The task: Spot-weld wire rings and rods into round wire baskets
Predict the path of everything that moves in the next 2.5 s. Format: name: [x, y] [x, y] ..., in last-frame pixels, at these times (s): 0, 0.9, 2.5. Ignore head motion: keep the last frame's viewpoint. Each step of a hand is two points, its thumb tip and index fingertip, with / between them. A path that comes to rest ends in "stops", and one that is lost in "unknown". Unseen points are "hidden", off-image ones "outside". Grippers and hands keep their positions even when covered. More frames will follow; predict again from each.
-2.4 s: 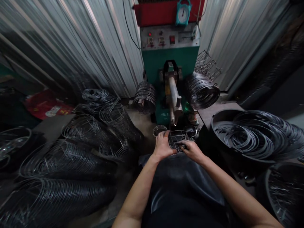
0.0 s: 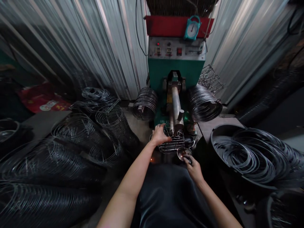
round wire basket: [171, 139] [174, 149] [171, 147]
small metal hand tool: [188, 160] [192, 181] [185, 138]
left hand: [171, 139]/[166, 124] [173, 151]/[168, 132] [124, 167]/[128, 165]
right hand: [184, 158]/[183, 157] [188, 177]/[185, 178] [179, 139]/[180, 140]

